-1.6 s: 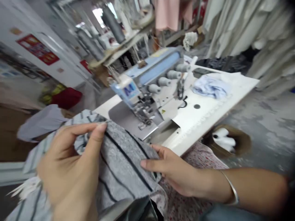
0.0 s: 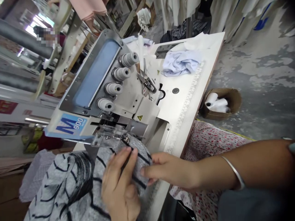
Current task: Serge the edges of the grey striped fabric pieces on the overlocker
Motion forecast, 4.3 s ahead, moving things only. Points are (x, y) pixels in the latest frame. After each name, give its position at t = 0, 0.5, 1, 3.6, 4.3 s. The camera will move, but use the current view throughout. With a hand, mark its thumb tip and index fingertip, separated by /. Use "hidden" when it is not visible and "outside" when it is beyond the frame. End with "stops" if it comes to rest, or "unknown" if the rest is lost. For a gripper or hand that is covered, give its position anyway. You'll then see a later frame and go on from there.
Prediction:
grey striped fabric piece: (108, 175) (114, 174) (142, 177) (141, 169) (152, 168)
left hand: (130, 191)/(134, 153) (154, 186)/(134, 147) (139, 183)/(135, 148) outside/(195, 215) unknown
right hand: (135, 180)/(143, 179) (137, 173)/(146, 172) (147, 186)/(145, 173) (181, 179)/(184, 175) (214, 220)/(209, 205)

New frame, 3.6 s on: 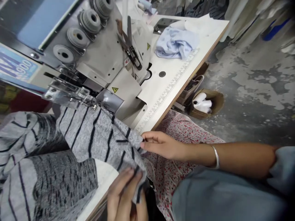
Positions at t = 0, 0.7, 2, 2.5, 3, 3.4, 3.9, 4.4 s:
grey striped fabric piece: (101, 138) (107, 137) (102, 134) (94, 130) (86, 126) (63, 122) (69, 131) (147, 150)
right hand: (135, 150)/(142, 150) (148, 181)/(151, 172) (150, 171)/(155, 177) unknown

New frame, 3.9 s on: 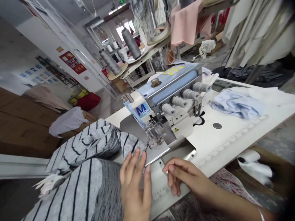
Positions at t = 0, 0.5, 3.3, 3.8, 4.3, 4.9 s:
grey striped fabric piece: (131, 146) (208, 216) hidden outside stops
grey striped fabric piece: (88, 144) (88, 144) (86, 143) outside (54, 218) (69, 206)
right hand: (169, 165)/(164, 173) (202, 169)/(203, 168) unknown

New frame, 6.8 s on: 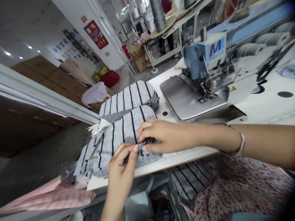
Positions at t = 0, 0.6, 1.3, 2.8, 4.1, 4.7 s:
grey striped fabric piece: (118, 138) (157, 107) (181, 106) (207, 97) (221, 122) (206, 109)
left hand: (138, 149)/(141, 152) (120, 61)/(105, 51) (194, 110)/(198, 94) (241, 120)/(219, 99) (217, 111)/(221, 100) (236, 167)/(242, 144)
right hand: (144, 148)/(141, 147) (172, 111)/(165, 109) (211, 134)/(209, 138) (229, 107)/(215, 117) (229, 133)/(218, 139) (258, 136)/(220, 144)

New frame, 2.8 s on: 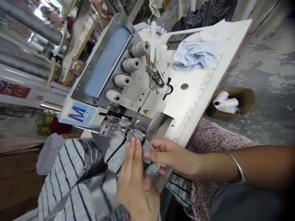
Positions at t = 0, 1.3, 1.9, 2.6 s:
grey striped fabric piece: (118, 163) (152, 163) (136, 155) (140, 158)
left hand: (149, 184)/(138, 141) (143, 155)/(140, 142) (192, 184)/(179, 171) (195, 192)/(186, 187)
right hand: (141, 160)/(146, 161) (160, 178)/(164, 174) (181, 165)/(168, 177) (195, 174)/(195, 200)

